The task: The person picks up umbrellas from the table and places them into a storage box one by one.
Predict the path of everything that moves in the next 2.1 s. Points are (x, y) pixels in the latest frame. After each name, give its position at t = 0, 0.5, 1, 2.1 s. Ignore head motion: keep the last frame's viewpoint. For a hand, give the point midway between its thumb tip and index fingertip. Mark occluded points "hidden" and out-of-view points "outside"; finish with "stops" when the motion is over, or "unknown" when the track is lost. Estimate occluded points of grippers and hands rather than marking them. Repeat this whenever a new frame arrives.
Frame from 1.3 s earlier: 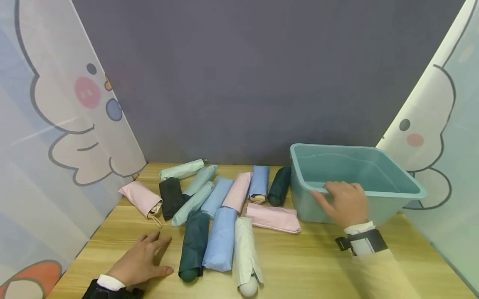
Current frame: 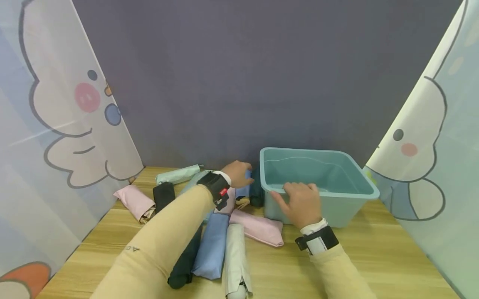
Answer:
left hand: (252, 178) (255, 189) (256, 195) (258, 201)

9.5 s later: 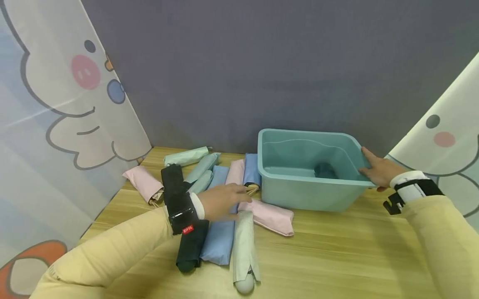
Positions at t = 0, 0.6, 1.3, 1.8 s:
off-white folded umbrella: (245, 250) (246, 252) (247, 250) (257, 231)

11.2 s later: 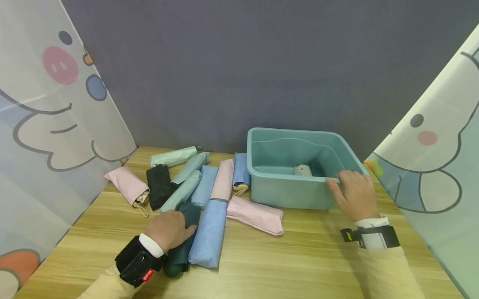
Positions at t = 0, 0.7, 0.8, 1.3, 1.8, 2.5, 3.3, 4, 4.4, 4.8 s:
long dark green folded umbrella: (182, 238) (183, 238) (183, 238) (184, 232) (186, 202) (183, 190) (178, 170) (170, 179) (166, 184) (171, 173)
left hand: (183, 236) (185, 235) (185, 234) (182, 227) (180, 198) (162, 175) (157, 175) (166, 179) (162, 178) (157, 159)

